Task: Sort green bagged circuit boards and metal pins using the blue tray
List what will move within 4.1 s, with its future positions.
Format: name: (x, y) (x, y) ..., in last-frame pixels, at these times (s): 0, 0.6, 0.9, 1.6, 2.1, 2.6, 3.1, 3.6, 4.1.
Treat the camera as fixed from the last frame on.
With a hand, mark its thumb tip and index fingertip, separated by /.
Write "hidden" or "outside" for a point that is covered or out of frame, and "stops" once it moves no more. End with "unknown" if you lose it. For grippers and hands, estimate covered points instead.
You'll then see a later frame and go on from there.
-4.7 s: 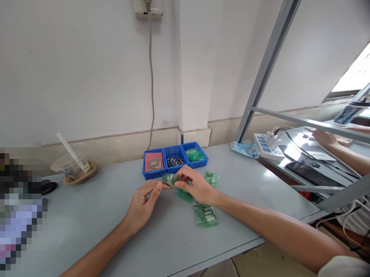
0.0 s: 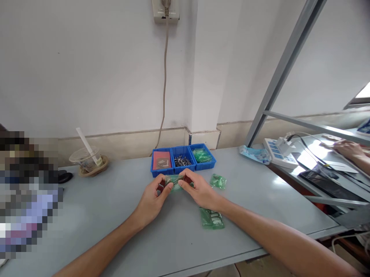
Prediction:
green bag of metal parts: (173, 183) (173, 183) (173, 182) (172, 183) (176, 183) (173, 182) (174, 184) (188, 171) (203, 157)
left hand: (173, 183)/(171, 189) (172, 183)/(170, 189) (172, 183)/(170, 188) (169, 183)/(170, 184) (167, 184)/(172, 173) (171, 184)/(170, 178) (171, 189)/(176, 183) (172, 184)/(172, 179) (176, 195)/(182, 190)
right hand: (180, 181)/(183, 185) (180, 180)/(183, 184) (180, 180)/(182, 184) (182, 176)/(183, 187) (182, 175)/(183, 176) (179, 179)/(181, 183) (181, 177)/(182, 185) (191, 170)/(187, 170) (211, 157)/(207, 158)

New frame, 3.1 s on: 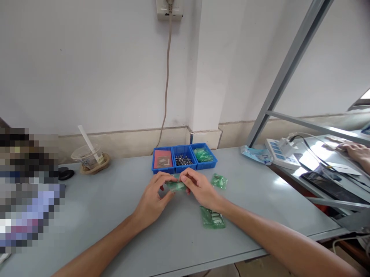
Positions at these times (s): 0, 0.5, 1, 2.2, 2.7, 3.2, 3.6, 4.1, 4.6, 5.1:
green bag of metal parts: (175, 183) (189, 170) (204, 156) (202, 155) (202, 155) hidden hidden hidden hidden hidden
green bag of metal parts: hidden (189, 182) (189, 182) (176, 194) (176, 193) (174, 187) (175, 183) (177, 181) (174, 177) (175, 177)
left hand: (172, 187)/(177, 182) (173, 183)/(173, 178) (177, 194)/(183, 189) (180, 198)/(181, 193) (179, 196)/(181, 190) (175, 186)/(178, 186) (168, 182)/(174, 180) (171, 184)/(173, 173) (169, 180)/(170, 185) (170, 180)/(170, 187)
right hand: (182, 176)/(183, 184) (193, 169)/(188, 169) (213, 157)/(208, 158) (213, 159)/(205, 158) (212, 157)/(207, 158) (182, 192)/(184, 190) (185, 183)/(180, 181) (184, 177)/(183, 175) (184, 182)/(181, 176) (184, 186)/(180, 161)

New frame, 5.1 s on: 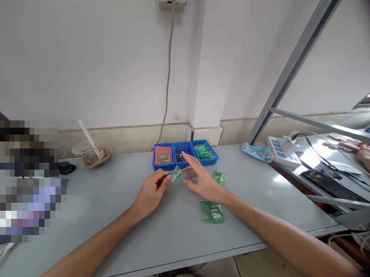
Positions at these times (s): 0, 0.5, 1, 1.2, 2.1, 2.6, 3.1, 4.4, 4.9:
green bag of metal parts: (176, 173) (179, 180) (179, 182) (178, 176) (202, 152) (203, 151) hidden hidden hidden
green bag of metal parts: (220, 178) (220, 178) (220, 178) (220, 178) (220, 178) (220, 178) (220, 178) (207, 180) (189, 171)
left hand: (170, 176)/(170, 183) (174, 180)/(174, 187) (175, 181)/(174, 186) (174, 181)/(175, 177) (169, 178)/(172, 180) (170, 179)/(172, 180) (171, 180)/(173, 183) (173, 185)/(176, 186) (170, 183)/(176, 181)
right hand: (184, 182)/(181, 158) (182, 184)/(177, 165) (184, 181)/(183, 179) (186, 178)/(184, 174) (213, 155)/(207, 157) (204, 163)/(205, 140) (203, 170)/(201, 149) (203, 181)/(203, 181) (193, 170)/(190, 167)

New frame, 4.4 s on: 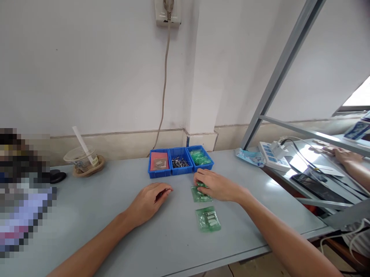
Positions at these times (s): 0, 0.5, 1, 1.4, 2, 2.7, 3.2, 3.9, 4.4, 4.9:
green bag of metal parts: (202, 185) (184, 178) (179, 196) (181, 197) (178, 182) (176, 177) (176, 176) (176, 178) (175, 179) (173, 181)
left hand: (169, 192)/(172, 192) (166, 190)/(172, 188) (174, 191)/(173, 179) (175, 194)/(173, 183) (173, 188)/(177, 181) (172, 180)/(167, 189) (169, 179)/(168, 185) (169, 180)/(171, 178) (170, 181)/(167, 190) (171, 180)/(169, 188)
right hand: (199, 187)/(198, 187) (189, 175)/(186, 173) (180, 186)/(180, 182) (178, 204)/(179, 193) (181, 177)/(182, 173) (180, 179)/(183, 173) (183, 180)/(188, 182) (182, 180)/(182, 174) (184, 175)/(186, 186) (184, 180)/(177, 179)

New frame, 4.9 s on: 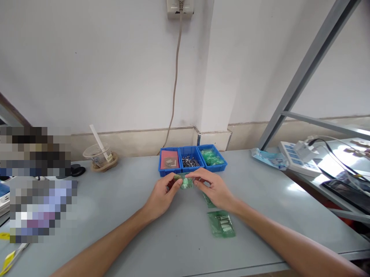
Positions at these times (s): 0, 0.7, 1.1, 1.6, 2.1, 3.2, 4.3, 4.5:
green bag of metal parts: (185, 182) (189, 181) (185, 178) (200, 165) (212, 159) stops
left hand: (181, 180)/(179, 188) (184, 184)/(186, 177) (179, 177)/(179, 188) (184, 182)/(186, 188) (185, 184)/(187, 187) (186, 186)/(187, 187) stops
right hand: (196, 181)/(188, 179) (195, 176)/(205, 187) (194, 183)/(189, 171) (205, 167)/(200, 163) (221, 161)/(215, 162) (221, 161)/(217, 163) (219, 164)/(214, 166) (218, 164)/(215, 167)

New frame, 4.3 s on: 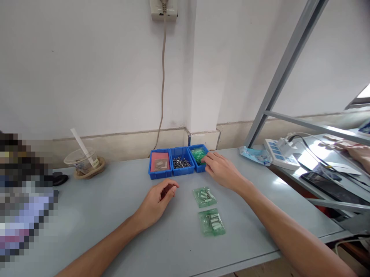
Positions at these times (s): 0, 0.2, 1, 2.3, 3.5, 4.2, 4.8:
green bag of metal parts: (205, 197) (205, 197) (190, 185) (179, 188) (177, 186) stops
larger green bag of metal parts: (212, 222) (212, 222) (190, 191) (177, 195) stops
right hand: (208, 164)/(204, 166) (207, 164)/(205, 166) (186, 185)/(187, 183) (182, 180)/(188, 181) (181, 182)/(181, 184) (179, 183)/(188, 190) (180, 183)/(186, 188)

